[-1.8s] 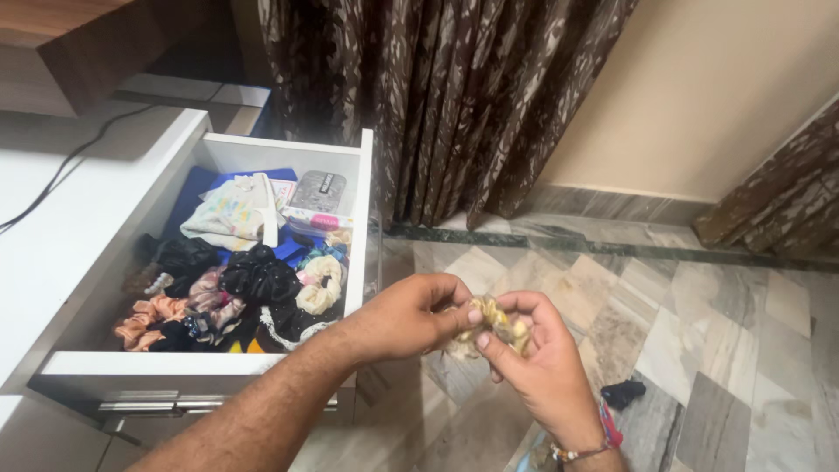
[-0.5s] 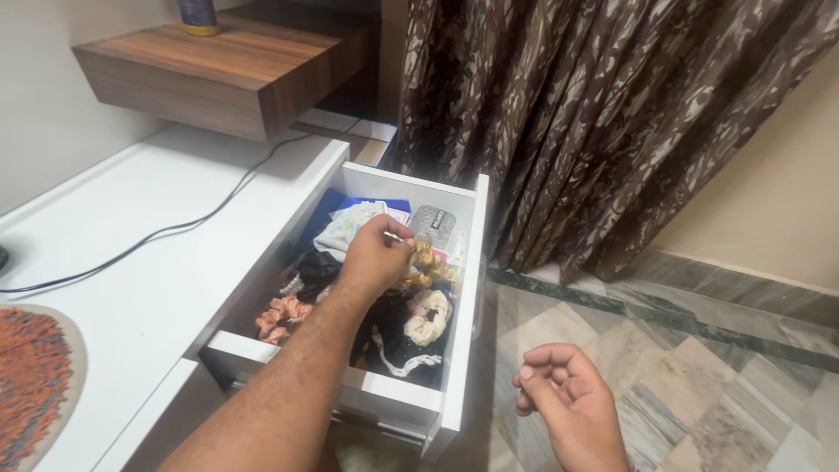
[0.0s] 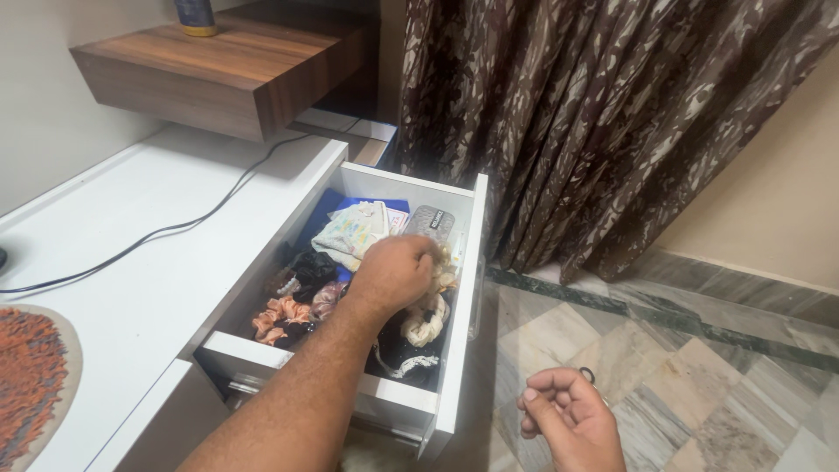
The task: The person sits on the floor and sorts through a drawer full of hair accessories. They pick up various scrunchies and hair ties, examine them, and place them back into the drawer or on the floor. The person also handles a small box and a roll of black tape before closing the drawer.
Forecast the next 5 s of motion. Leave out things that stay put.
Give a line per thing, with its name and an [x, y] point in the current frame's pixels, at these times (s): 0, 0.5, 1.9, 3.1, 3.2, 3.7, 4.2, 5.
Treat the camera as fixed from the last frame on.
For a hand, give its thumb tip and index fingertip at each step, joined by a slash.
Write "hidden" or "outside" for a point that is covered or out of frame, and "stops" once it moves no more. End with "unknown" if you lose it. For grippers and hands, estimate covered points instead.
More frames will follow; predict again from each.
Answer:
golden satin scrunchie: [444, 270] [417, 282] stops
dark green scrunchie: hidden hidden [553, 399] [379, 258] [348, 252] hidden hidden hidden
left hand: [427, 260]/[435, 258] [433, 275]/[427, 230] [516, 374]/[515, 331] [374, 249]/[343, 229] [345, 243]/[319, 233] [269, 324]/[283, 317] [343, 338]/[324, 308] [516, 373]/[526, 327]
right hand: [530, 395]/[530, 387] [533, 393]/[533, 384] [553, 412]/[557, 404] [492, 376]/[484, 362] [487, 382]/[481, 370] [427, 382]/[421, 372] [504, 391]/[498, 377] [572, 406]/[603, 419]

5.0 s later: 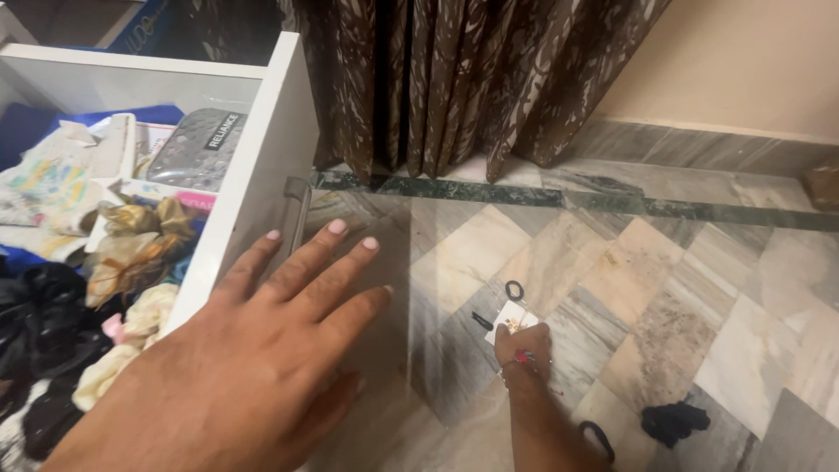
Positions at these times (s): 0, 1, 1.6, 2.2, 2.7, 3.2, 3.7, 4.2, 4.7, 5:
white packet with gold accessory: [511, 323] [520, 302] [135, 174] [69, 154] [69, 157] [42, 147] [38, 156] stops
left hand: [350, 382]/[365, 296] [369, 376]/[375, 295] outside outside [34, 241]/[38, 239] [65, 214]/[23, 190] [31, 154]/[53, 135] [436, 412]/[425, 306] [424, 469]/[435, 339] [401, 460]/[412, 332]
right hand: [500, 327]/[536, 333] [522, 329]/[529, 328] [50, 277]/[152, 162] outside [12, 386]/[18, 361] [15, 389]/[18, 363] [33, 335]/[53, 208] [379, 454]/[436, 378] [466, 430]/[490, 392] [479, 344]/[473, 317]

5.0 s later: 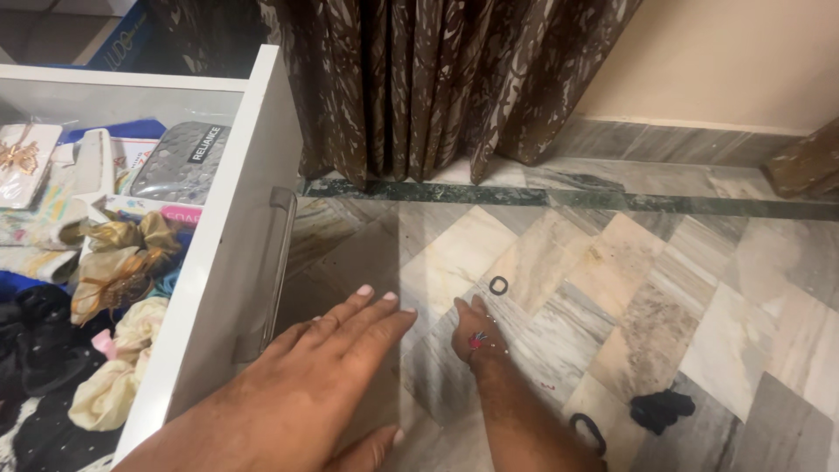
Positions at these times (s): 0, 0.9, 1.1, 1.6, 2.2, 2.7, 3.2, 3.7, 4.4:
small black hair clip: [468, 332] [438, 357] [431, 359] [282, 326] hidden hidden [181, 209] stops
left hand: [390, 425]/[396, 307] [408, 439]/[408, 322] [417, 469]/[412, 387] [120, 460]/[204, 375] outside outside outside [321, 357]/[344, 296] [329, 390]/[325, 301]
right hand: [468, 328]/[461, 302] [449, 369]/[465, 324] [458, 360]/[468, 316] [305, 320]/[315, 266] [66, 189]/[77, 164] [142, 99]/[137, 107] [188, 125]/[170, 95] [463, 421]/[464, 397] [492, 316]/[496, 296]

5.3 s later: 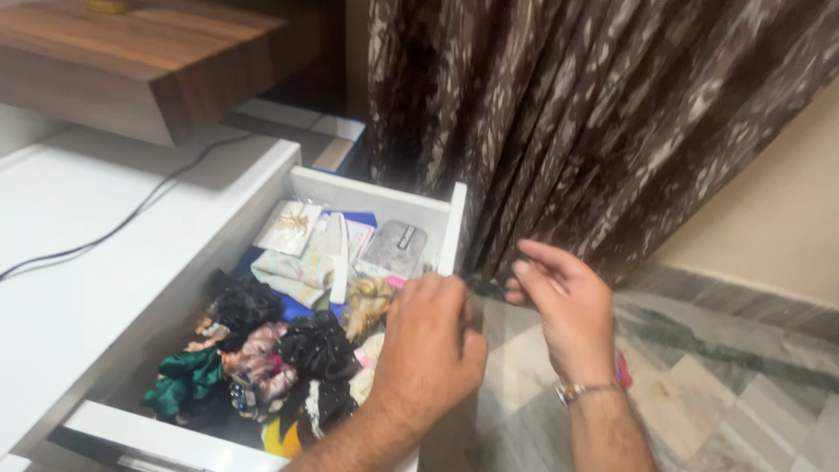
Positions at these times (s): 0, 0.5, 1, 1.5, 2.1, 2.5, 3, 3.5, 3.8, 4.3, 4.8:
small black hair tie: [489, 322] [414, 267] [373, 369] hidden hidden hidden hidden hidden hidden hidden hidden
beige scrunchie: hidden hidden hidden hidden hidden outside outside [585, 401] [384, 305] [245, 393] [251, 408]
left hand: [468, 337]/[460, 319] [385, 271]/[379, 253] [342, 231]/[335, 212] [531, 347]/[530, 319] outside outside outside/[623, 457] [595, 393]/[591, 389] [371, 284]/[365, 281] [247, 383]/[273, 370] [236, 445]/[257, 391]
right hand: [522, 267]/[523, 247] [414, 272]/[406, 254] [376, 460]/[351, 434] [498, 444]/[511, 406] outside outside outside [685, 462]/[654, 410] outside/[553, 457] outside outside

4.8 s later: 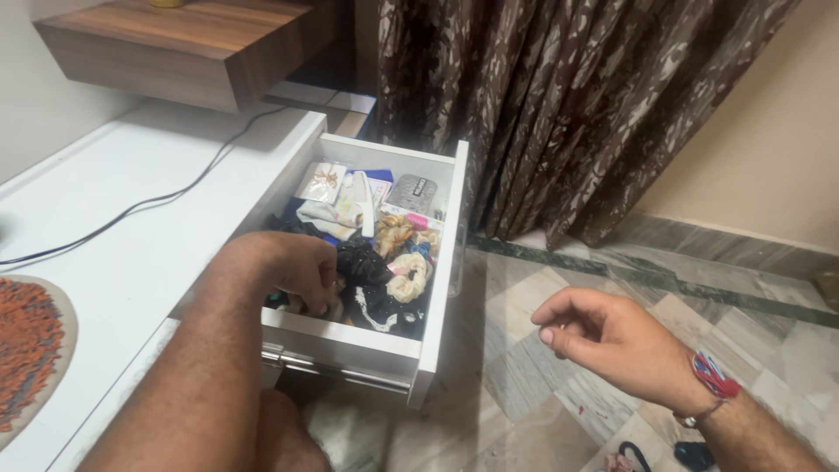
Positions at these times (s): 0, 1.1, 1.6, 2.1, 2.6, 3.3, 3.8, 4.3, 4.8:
pink satin scrunchie: [544, 464] [544, 464] [599, 435] [650, 409] [709, 386] [663, 377] [656, 369] [663, 360] [626, 352]
left hand: [320, 316]/[326, 289] [600, 302]/[592, 314] [582, 347]/[576, 344] [599, 352]/[592, 338] [623, 374]/[611, 362] [608, 373]/[598, 338] [601, 363]/[594, 331] [601, 359]/[598, 335] [582, 357]/[571, 330]
right hand: [542, 338]/[537, 329] [680, 434]/[681, 410] outside/[602, 466] [633, 409]/[624, 398] [661, 361]/[646, 339] [712, 319]/[692, 333] [650, 343]/[629, 346] [666, 330]/[653, 341] [645, 346]/[653, 344]

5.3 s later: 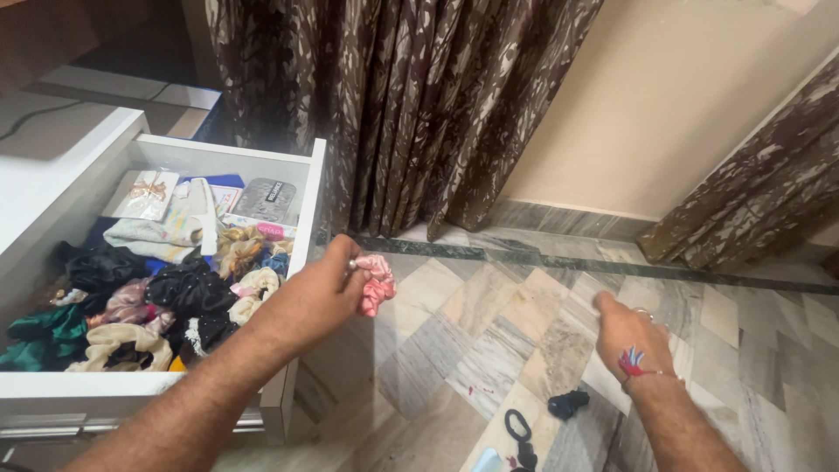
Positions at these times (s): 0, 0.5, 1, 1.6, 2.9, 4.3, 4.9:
pink satin scrunchie: [374, 283] [440, 338] [443, 326] [255, 278] outside hidden hidden
thick dark hair tie: [518, 425] [518, 425] [518, 425] hidden hidden [501, 424] [483, 323]
left hand: [365, 275]/[357, 261] [430, 322]/[428, 313] [427, 284]/[431, 298] [280, 228]/[289, 231] [186, 176]/[194, 196] [415, 311]/[426, 332] [457, 323]/[444, 287]
right hand: [598, 322]/[597, 282] [468, 327]/[455, 321] [462, 327]/[455, 332] [290, 274]/[300, 250] [224, 308]/[226, 274] [478, 430]/[482, 427] [508, 308]/[506, 298]

